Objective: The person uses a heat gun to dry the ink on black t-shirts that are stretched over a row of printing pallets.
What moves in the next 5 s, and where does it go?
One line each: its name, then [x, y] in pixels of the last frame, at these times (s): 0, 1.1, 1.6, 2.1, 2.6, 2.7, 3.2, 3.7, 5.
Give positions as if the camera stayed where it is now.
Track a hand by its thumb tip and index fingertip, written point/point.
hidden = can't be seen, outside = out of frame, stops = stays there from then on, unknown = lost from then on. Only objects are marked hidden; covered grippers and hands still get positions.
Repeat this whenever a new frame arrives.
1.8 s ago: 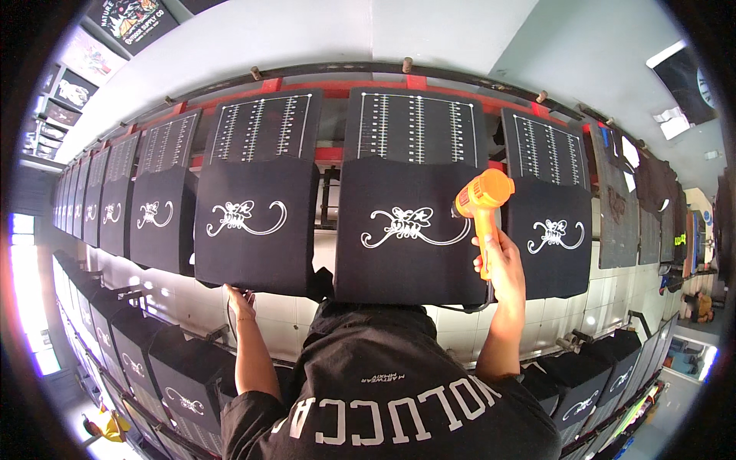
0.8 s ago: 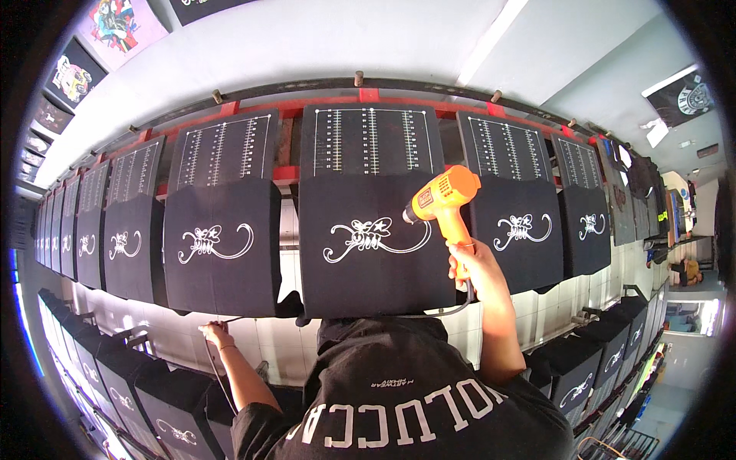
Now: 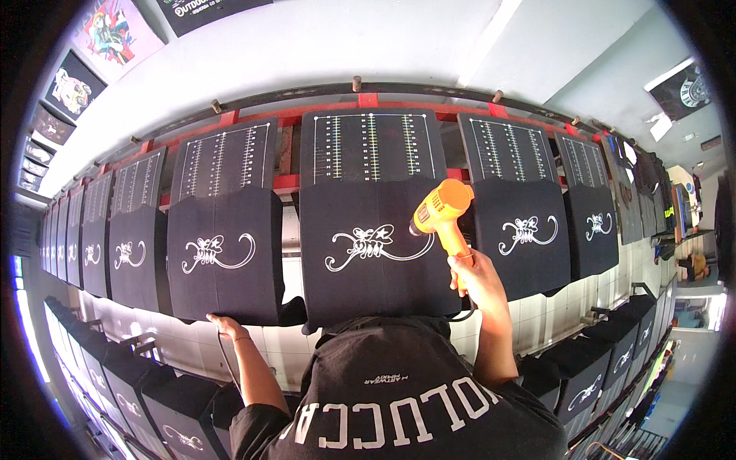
orange heat gun: [445, 215] [452, 243] [424, 250] [402, 241] [386, 234] [380, 239] [364, 225] [356, 218] [401, 230]
right hand: [448, 258]/[449, 260] [457, 284]/[459, 287] [439, 298]/[439, 294] [418, 290]/[420, 285] [402, 283]/[405, 278] [400, 285]/[402, 280] [383, 271]/[386, 267] [373, 264]/[379, 260] [406, 272]/[410, 279]

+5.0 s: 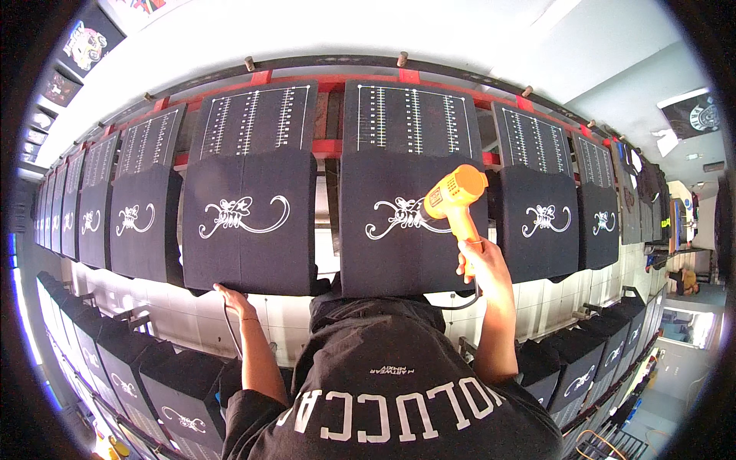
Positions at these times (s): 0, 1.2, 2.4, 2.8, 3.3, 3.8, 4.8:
orange heat gun: [455, 201] [407, 225] [298, 212] [257, 182] [257, 187] [270, 192] [238, 220]
left hand: [215, 283]/[225, 284] [217, 282]/[222, 282] [147, 303]/[149, 302] [133, 280]/[140, 282] [133, 270]/[146, 271] [135, 273]/[138, 273] [133, 272]/[139, 273]
right hand: [459, 241]/[459, 249] [417, 275]/[419, 272] [313, 260]/[319, 263] [254, 223]/[266, 232] [251, 228]/[263, 236] [263, 233]/[274, 240] [235, 268]/[248, 268]

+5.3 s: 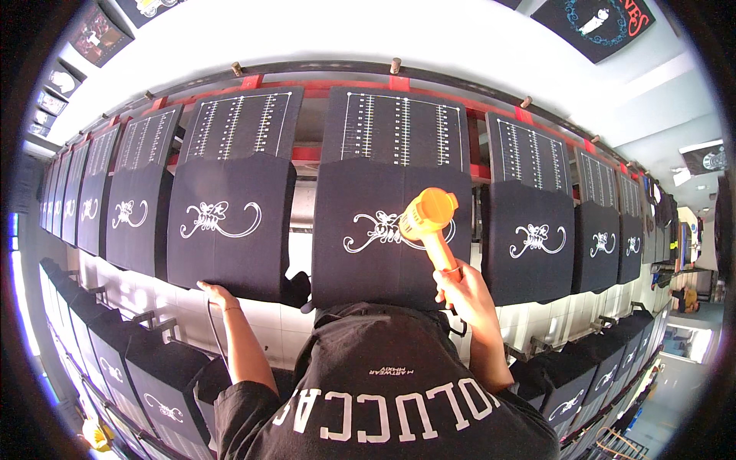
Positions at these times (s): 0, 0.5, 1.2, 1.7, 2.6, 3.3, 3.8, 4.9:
orange heat gun: [429, 224] [444, 206] [404, 204] [370, 209] [417, 230] [385, 224] [367, 242] [231, 193]
left hand: [201, 281]/[200, 282] [203, 280]/[205, 281] [202, 281]/[206, 282] [201, 280]/[210, 279] [202, 279]/[212, 281] [203, 279]/[211, 281] [203, 278]/[211, 279] [120, 290]/[121, 290]
right hand: [437, 272]/[437, 270] [447, 251]/[446, 256] [412, 248]/[414, 249] [382, 257]/[386, 255] [421, 277]/[423, 281] [394, 273]/[397, 275] [380, 293]/[384, 290] [225, 238]/[237, 246]

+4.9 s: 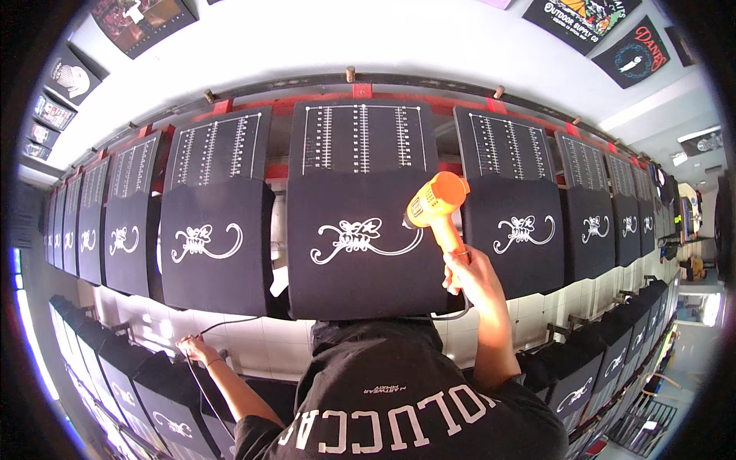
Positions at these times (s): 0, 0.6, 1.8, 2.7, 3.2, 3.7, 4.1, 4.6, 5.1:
orange heat gun: [438, 209] [427, 204] [412, 250] [389, 224] [385, 213] [361, 222] [344, 215] [317, 221] [342, 232]
left hand: [184, 338]/[184, 337] [200, 311]/[206, 306] [208, 308]/[203, 303] [204, 304]/[209, 306] [203, 304]/[209, 306] [203, 306]/[209, 305] [193, 307]/[198, 304] [188, 305]/[186, 303] [184, 302]/[186, 300]
right hand: [448, 253]/[446, 260] [434, 248]/[435, 253] [421, 297]/[422, 297] [401, 269]/[405, 270] [398, 255]/[400, 260] [374, 267]/[378, 268] [351, 260]/[357, 261] [328, 267]/[337, 266] [347, 280]/[354, 280]

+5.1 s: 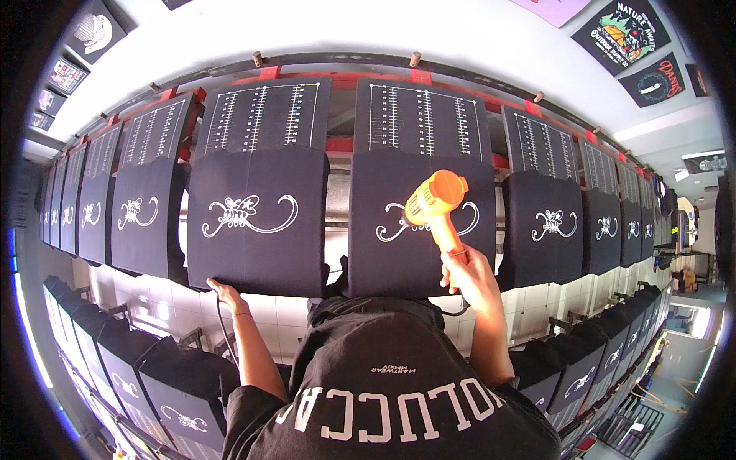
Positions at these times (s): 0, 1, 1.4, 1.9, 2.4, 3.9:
orange heat gun: [437, 208] [446, 218] [430, 220] [405, 228] [396, 215] [271, 189]
left hand: [211, 279]/[211, 277] [210, 277]/[212, 276] [209, 278]/[212, 275] [210, 275]/[211, 274] [187, 301]/[197, 300] [136, 265]/[142, 265]
right hand: [444, 254]/[442, 255] [454, 262]/[451, 265] [438, 269]/[438, 267] [422, 276]/[421, 271] [407, 265]/[407, 262] [267, 235]/[276, 239]

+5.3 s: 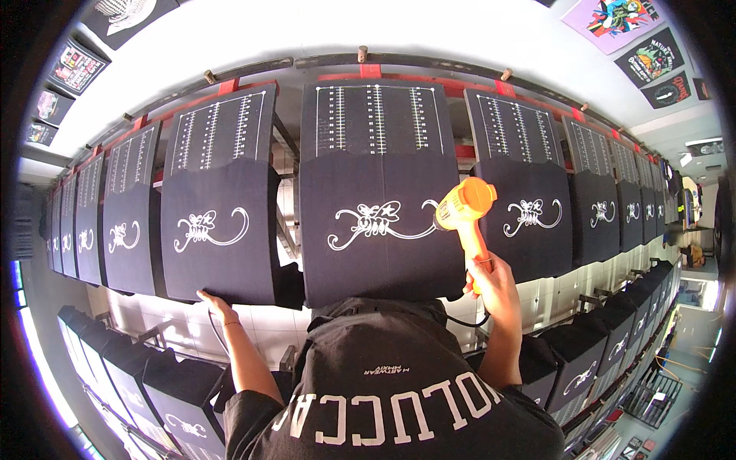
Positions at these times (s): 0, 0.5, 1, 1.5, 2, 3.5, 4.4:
orange heat gun: [466, 214] [445, 229] [415, 222] [388, 222] [377, 195] [401, 214] [361, 206]
left hand: [199, 290]/[203, 289] [199, 292]/[201, 289] [199, 292]/[202, 289] [200, 290]/[207, 288] [203, 290]/[216, 287] stops
right hand: [472, 260]/[469, 264] [457, 276]/[455, 277] [430, 273]/[427, 271] [408, 269]/[407, 268] [390, 241]/[391, 243] [407, 261]/[408, 263] [370, 258]/[374, 253]

